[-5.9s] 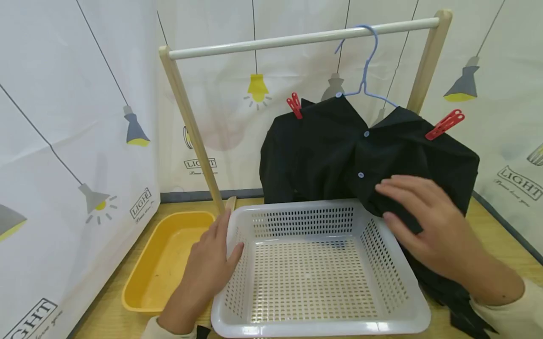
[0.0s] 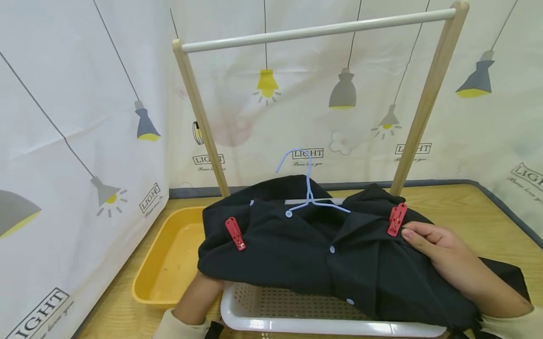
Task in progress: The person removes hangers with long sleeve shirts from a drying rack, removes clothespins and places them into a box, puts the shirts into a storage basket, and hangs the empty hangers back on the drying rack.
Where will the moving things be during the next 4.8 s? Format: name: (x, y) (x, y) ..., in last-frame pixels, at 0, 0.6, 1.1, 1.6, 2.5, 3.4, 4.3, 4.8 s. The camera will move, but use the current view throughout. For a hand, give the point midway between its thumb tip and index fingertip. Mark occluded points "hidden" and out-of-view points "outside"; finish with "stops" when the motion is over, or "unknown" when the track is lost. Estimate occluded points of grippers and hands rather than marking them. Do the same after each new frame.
red clothespin: (235, 234) (235, 234) (235, 234) (235, 234) (245, 232) (245, 233) (247, 233) (247, 237)

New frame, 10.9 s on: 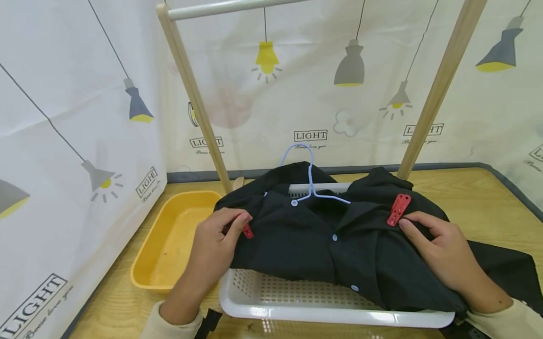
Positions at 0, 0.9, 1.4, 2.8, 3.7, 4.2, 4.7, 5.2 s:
red clothespin: (246, 228) (242, 226) (240, 224) (192, 236) (195, 243) (200, 256) (198, 265) (198, 265)
left hand: (252, 213) (245, 212) (241, 209) (202, 221) (211, 237) (211, 246) (215, 213) (255, 216)

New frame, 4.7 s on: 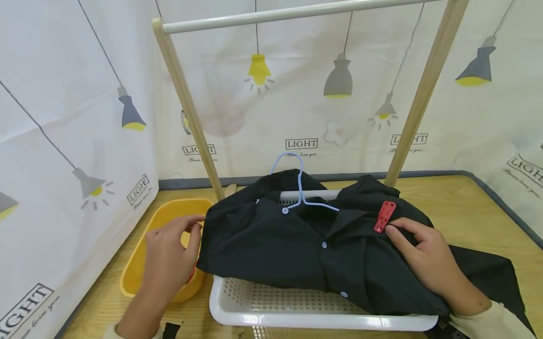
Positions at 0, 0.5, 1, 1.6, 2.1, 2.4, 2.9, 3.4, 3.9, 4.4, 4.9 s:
red clothespin: (384, 217) (384, 217) (384, 217) (382, 217) (382, 221) (384, 224) (378, 228) (377, 228) (378, 227) (381, 224) (383, 222)
left hand: (206, 220) (246, 222) (254, 229) stops
right hand: (379, 226) (379, 226) (379, 225) (375, 209) (379, 210) (380, 210) (371, 212) (370, 212) (375, 215) (379, 211) (382, 209)

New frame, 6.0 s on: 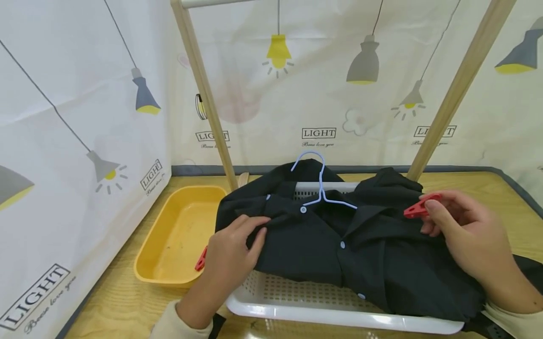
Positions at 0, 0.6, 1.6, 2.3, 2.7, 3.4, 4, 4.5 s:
red clothespin: (422, 206) (386, 234) (404, 235) (367, 248) (361, 250) (350, 255) (342, 254) (286, 224)
left hand: (269, 222) (270, 223) (268, 227) (306, 245) (324, 252) (332, 257) (322, 253) (272, 231)
right hand: (414, 200) (387, 233) (406, 231) (370, 245) (364, 249) (356, 251) (361, 247) (393, 233)

